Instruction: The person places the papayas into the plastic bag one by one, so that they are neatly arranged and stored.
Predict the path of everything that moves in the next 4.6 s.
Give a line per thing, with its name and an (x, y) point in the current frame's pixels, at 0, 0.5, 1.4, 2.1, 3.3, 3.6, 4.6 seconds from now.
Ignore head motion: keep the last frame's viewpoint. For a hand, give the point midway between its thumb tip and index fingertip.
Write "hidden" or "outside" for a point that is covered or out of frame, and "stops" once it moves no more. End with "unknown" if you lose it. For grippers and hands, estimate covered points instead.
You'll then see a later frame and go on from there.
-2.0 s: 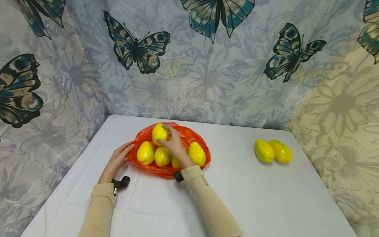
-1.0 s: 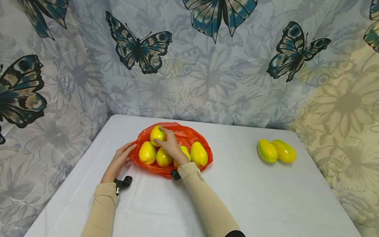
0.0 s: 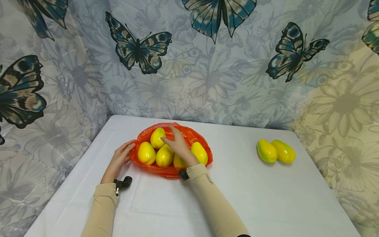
yellow papaya: (266, 151) (266, 151) (266, 151) (266, 151) (266, 151) (266, 151) (255, 147)
right hand: (170, 131) (189, 128) (212, 128) (235, 131) (273, 137) (274, 141) (262, 145)

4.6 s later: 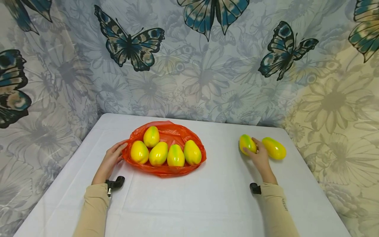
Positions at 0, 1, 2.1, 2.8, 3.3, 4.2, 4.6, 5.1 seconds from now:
yellow papaya: (248, 145) (224, 138) (202, 130) (187, 129) (177, 129) (167, 132) stops
right hand: (254, 143) (231, 137) (208, 129) (191, 129) (182, 129) (172, 130) stops

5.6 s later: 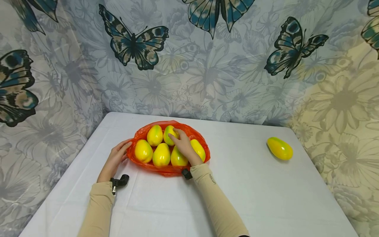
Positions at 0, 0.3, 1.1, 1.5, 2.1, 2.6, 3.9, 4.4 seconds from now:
right hand: (176, 131) (177, 130) (194, 126) (206, 126) (222, 130) (239, 133) (284, 137) (290, 145)

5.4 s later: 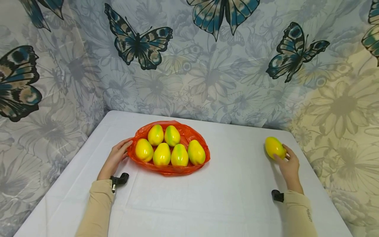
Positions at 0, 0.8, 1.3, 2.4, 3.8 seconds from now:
yellow papaya: (275, 149) (256, 140) (238, 134) (204, 129) (187, 129)
right hand: (286, 150) (266, 141) (248, 135) (212, 129) (194, 130)

